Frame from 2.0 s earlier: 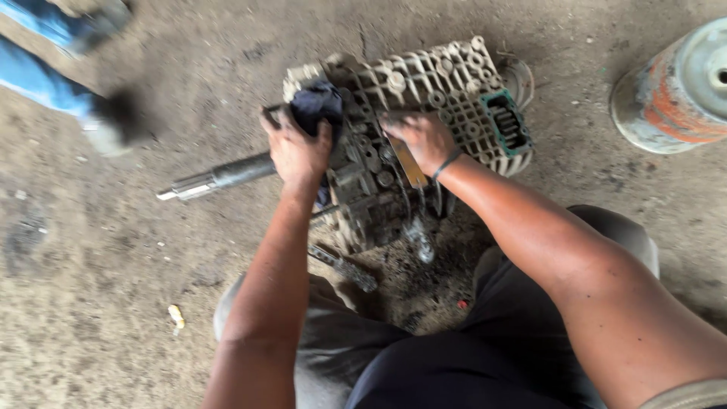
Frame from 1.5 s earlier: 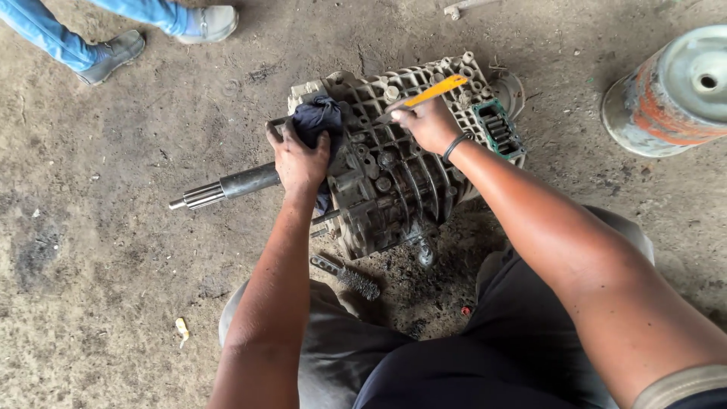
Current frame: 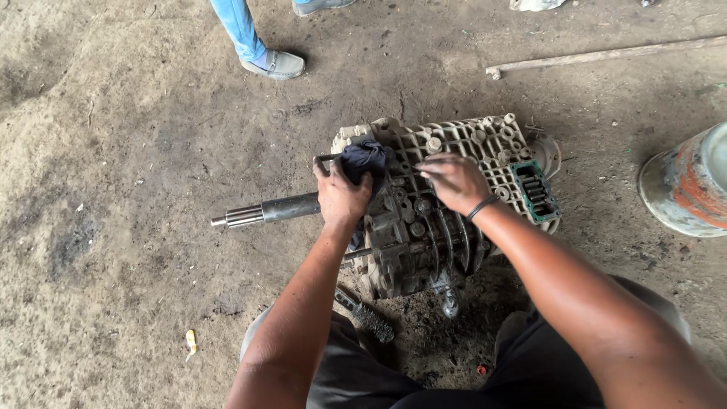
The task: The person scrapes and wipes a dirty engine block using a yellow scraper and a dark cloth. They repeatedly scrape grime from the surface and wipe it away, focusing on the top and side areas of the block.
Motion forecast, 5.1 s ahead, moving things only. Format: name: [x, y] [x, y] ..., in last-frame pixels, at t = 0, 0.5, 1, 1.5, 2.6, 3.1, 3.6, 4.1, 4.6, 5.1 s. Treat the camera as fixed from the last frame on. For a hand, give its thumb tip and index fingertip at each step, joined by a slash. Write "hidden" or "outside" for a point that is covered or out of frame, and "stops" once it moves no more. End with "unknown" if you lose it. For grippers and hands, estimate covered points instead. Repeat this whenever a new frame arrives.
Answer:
yellow hacksaw-blade scraper: [438, 178] [435, 190] [433, 175] [438, 172] [452, 179] [451, 197] [515, 123] [451, 131] [499, 103] [431, 143]
left hand: [367, 176]/[330, 157] [366, 175]/[329, 158] [370, 179]/[333, 158] [371, 178]/[335, 157] [375, 184]/[338, 160] [373, 183]/[337, 161] [374, 185]/[338, 171] [420, 180]/[419, 186] [370, 161]/[335, 143] [376, 173]/[347, 151]
right hand: [427, 174]/[423, 172] [427, 173]/[416, 168] [430, 168]/[418, 165] [432, 170]/[423, 167] [437, 170]/[432, 169] [435, 163]/[424, 163] [469, 142]/[468, 144] [425, 149]/[415, 151] [491, 101]/[477, 128] [407, 99]/[416, 119]

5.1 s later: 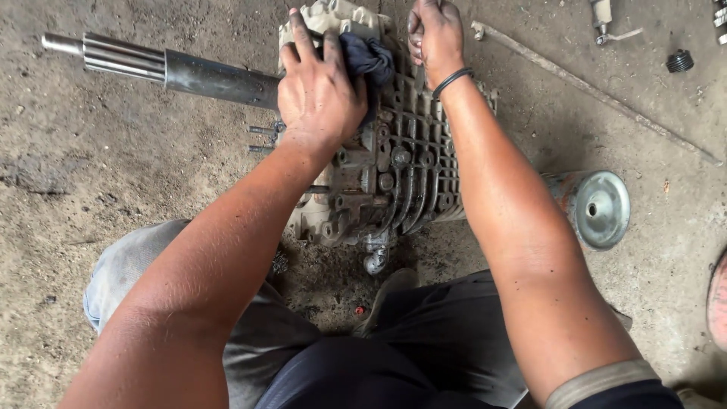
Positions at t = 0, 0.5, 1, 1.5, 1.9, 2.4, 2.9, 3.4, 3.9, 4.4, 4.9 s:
yellow hacksaw-blade scraper: [419, 70] [414, 12] [462, 18] [443, 13] [448, 8] [443, 22] [472, 21] [483, 51] [490, 86] [502, 87] [483, 71]
left hand: [355, 75]/[324, 15] [360, 79]/[326, 23] [361, 83]/[326, 30] [360, 82]/[324, 27] [363, 83]/[328, 39] [362, 80]/[328, 42] [361, 81]/[328, 43] [355, 83]/[320, 39] [349, 79]/[313, 31] [349, 82]/[314, 36] [342, 73]/[305, 23]
right hand: outside/[418, 26] [412, 5]/[414, 41] [461, 16]/[443, 55] [436, 18]/[426, 52] [441, 6]/[435, 39] [438, 26]/[428, 62] [470, 20]/[448, 47] [465, 52]/[438, 78] [495, 74]/[457, 94] [501, 80]/[463, 95] [483, 58]/[449, 80]

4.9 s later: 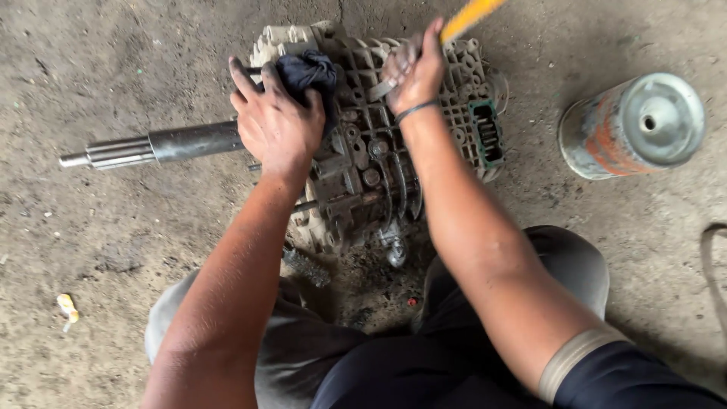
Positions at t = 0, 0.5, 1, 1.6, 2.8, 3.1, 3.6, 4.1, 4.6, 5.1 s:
yellow hacksaw-blade scraper: [445, 34] [445, 30] [423, 41] [453, 66] [433, 68] [437, 58] [437, 65] [435, 57] [423, 58] [430, 57]
right hand: [440, 22]/[414, 57] [436, 21]/[407, 53] [378, 73]/[384, 78] [396, 85]/[397, 97] [377, 88]/[377, 101] [384, 78]/[383, 93] [385, 88]/[382, 100] [385, 82]/[386, 97] [375, 87]/[377, 99] [372, 89]/[375, 104]

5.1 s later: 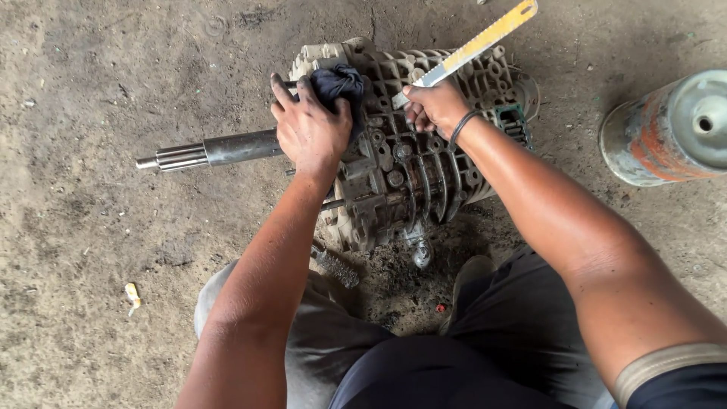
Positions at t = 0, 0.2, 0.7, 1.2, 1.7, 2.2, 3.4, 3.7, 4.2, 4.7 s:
left hand: [336, 103]/[297, 84] [338, 103]/[298, 77] [341, 103]/[302, 82] [340, 103]/[300, 83] [345, 108]/[303, 86] [344, 108]/[304, 81] [348, 108]/[307, 85] stops
right hand: [406, 92]/[410, 106] [416, 85]/[418, 94] [419, 85]/[430, 94] [403, 91]/[405, 101] [413, 97]/[417, 108] [415, 94]/[424, 103] [416, 95]/[423, 104] [422, 91]/[423, 102] [411, 96]/[415, 105] [415, 96]/[420, 107]

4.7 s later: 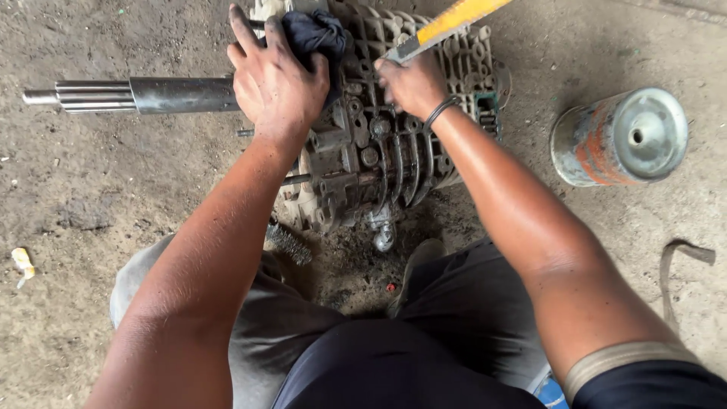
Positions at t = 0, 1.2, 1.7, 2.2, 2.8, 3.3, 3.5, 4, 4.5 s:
yellow hacksaw-blade scraper: [436, 31] [432, 31] [424, 29] [437, 27] [453, 30] [441, 27] [444, 28] [455, 30] [427, 26]
right hand: [383, 64]/[386, 77] [383, 63]/[385, 78] [386, 59]/[387, 69] [385, 61]/[387, 72] [389, 63]/[391, 67] [389, 54]/[397, 66] [383, 66]/[384, 77] [390, 59]/[387, 72] [386, 67]/[393, 75]

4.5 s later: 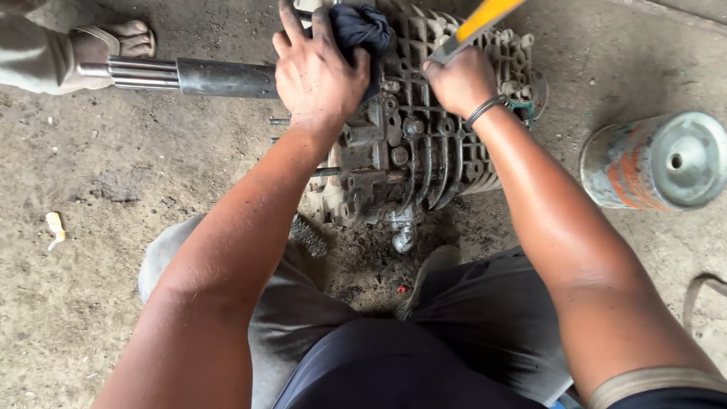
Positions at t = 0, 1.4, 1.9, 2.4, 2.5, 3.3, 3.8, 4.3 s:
yellow hacksaw-blade scraper: [471, 27] [487, 25] [473, 25] [488, 31] [482, 34] [472, 33] [491, 17] [496, 35]
right hand: [425, 64]/[430, 73] [430, 59]/[431, 76] [425, 57]/[427, 59] [435, 55]/[435, 54] [435, 56]/[437, 55] [442, 46]/[444, 58] [438, 37]/[439, 39] [444, 51]/[445, 58]

